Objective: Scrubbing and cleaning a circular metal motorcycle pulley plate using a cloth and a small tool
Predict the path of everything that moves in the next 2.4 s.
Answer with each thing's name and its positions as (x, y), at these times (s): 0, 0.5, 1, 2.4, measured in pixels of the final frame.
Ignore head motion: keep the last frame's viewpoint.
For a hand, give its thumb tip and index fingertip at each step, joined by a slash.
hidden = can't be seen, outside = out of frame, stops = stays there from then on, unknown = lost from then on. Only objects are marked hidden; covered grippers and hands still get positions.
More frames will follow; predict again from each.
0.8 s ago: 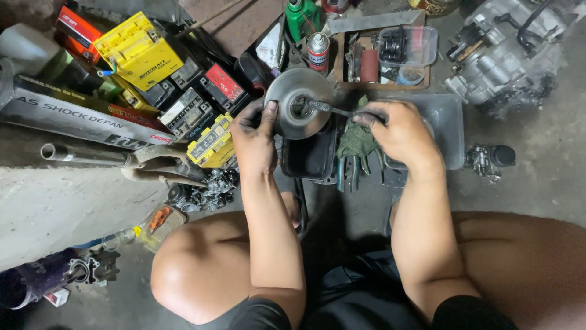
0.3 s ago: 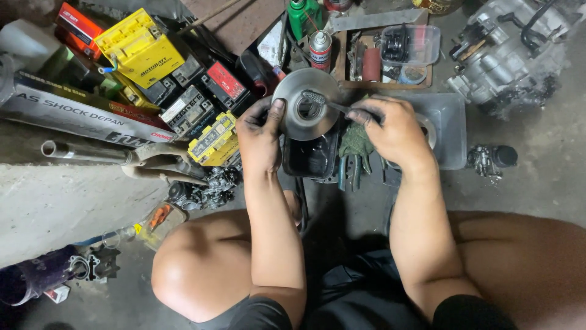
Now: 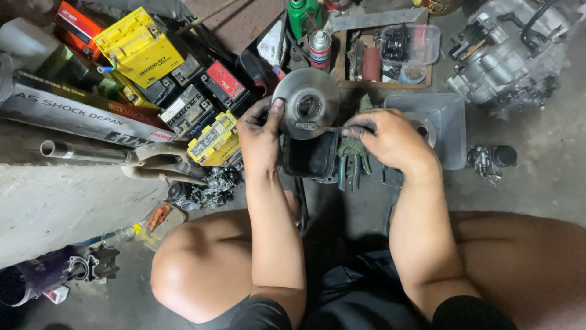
small dark scrubbing brush: (330, 129) (327, 121) (335, 108) (341, 94)
right hand: (351, 131)/(347, 128) (346, 125)/(343, 122) (354, 116)/(352, 113) (354, 114)/(351, 108)

